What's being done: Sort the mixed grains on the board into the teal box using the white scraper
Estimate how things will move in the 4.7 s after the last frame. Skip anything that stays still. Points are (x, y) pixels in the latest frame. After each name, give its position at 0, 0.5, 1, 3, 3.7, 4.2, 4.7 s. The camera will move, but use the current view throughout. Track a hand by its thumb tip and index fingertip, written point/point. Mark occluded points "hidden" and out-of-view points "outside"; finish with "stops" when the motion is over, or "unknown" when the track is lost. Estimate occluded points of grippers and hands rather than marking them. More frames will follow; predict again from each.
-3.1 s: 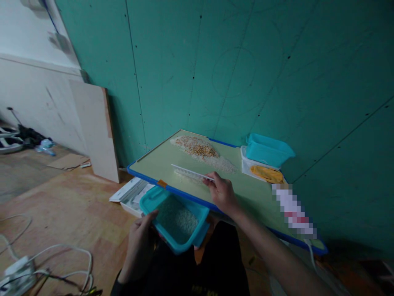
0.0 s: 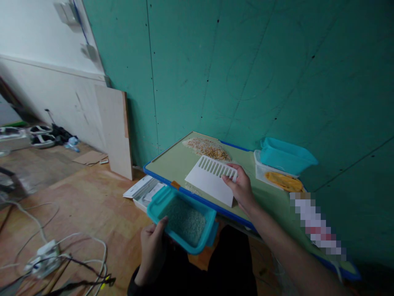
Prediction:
white slotted scraper: (212, 178) (209, 182) (206, 165) (198, 178) (266, 178) (262, 170) (257, 179)
left hand: (172, 214)/(168, 238) (173, 214)/(168, 235) (176, 206)/(177, 226) (167, 209)/(174, 231) (168, 210)/(174, 230) (169, 210)/(173, 231) (171, 210)/(173, 233)
right hand: (222, 175)/(227, 166) (220, 176)/(226, 166) (215, 162)/(220, 154) (207, 177)/(213, 168) (276, 179)/(284, 173) (270, 171)/(270, 164) (265, 181)/(265, 175)

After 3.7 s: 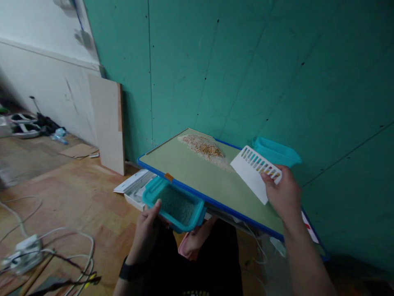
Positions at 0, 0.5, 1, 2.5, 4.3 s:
white slotted scraper: (255, 173) (252, 167) (246, 174) (222, 167) (234, 171)
right hand: (264, 173)/(270, 169) (259, 168)/(259, 161) (254, 176)/(254, 171) (231, 169)/(232, 164) (243, 174)/(243, 171)

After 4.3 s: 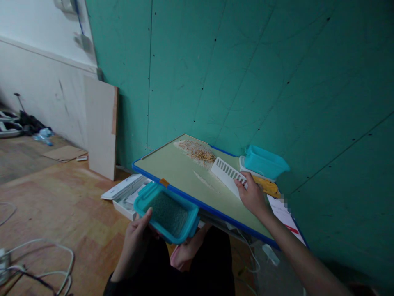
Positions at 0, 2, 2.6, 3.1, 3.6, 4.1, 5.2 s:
white slotted scraper: (228, 177) (192, 167) (246, 191) (230, 192) (219, 184) (230, 195) (214, 187)
right hand: (237, 180)/(237, 177) (202, 170)/(199, 167) (256, 197)/(255, 192) (240, 204)/(235, 198) (229, 191)/(227, 185) (238, 191)/(243, 186) (224, 182)/(229, 177)

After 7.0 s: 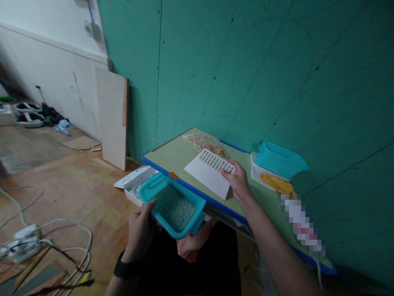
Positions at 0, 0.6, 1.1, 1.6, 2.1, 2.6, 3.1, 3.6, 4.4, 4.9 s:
white slotted scraper: (210, 172) (232, 169) (226, 176) (204, 172) (198, 177) (217, 160) (199, 165) (196, 171) (217, 167) (275, 198)
right hand: (220, 169)/(225, 163) (241, 168)/(247, 162) (235, 174)/(240, 168) (214, 168)/(218, 162) (209, 172)/(214, 165) (224, 158)/(230, 152) (208, 162)/(212, 156) (206, 168)/(211, 161) (228, 165)/(233, 158) (284, 200)/(290, 195)

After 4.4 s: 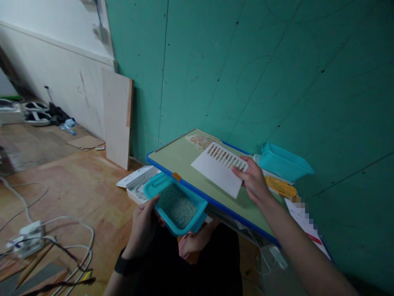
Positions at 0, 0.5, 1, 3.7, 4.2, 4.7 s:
white slotted scraper: (220, 168) (278, 201) (253, 183) (231, 186) (206, 180) (216, 165)
right hand: (231, 167)/(236, 159) (288, 203)/(294, 198) (263, 185)/(265, 179) (240, 183)/(244, 178) (215, 177)/(220, 171) (224, 164)/(230, 158)

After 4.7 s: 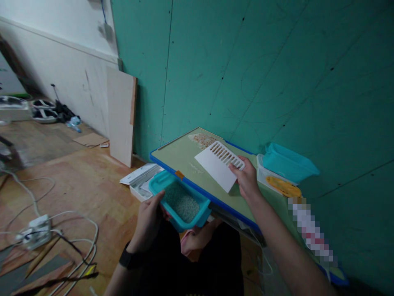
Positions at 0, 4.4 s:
teal plastic box with rice: (180, 201) (189, 212)
white slotted scraper: (219, 164) (243, 196)
left hand: (166, 190)/(166, 210) (172, 198)/(171, 220)
right hand: (227, 164)/(234, 158) (253, 192)/(257, 184)

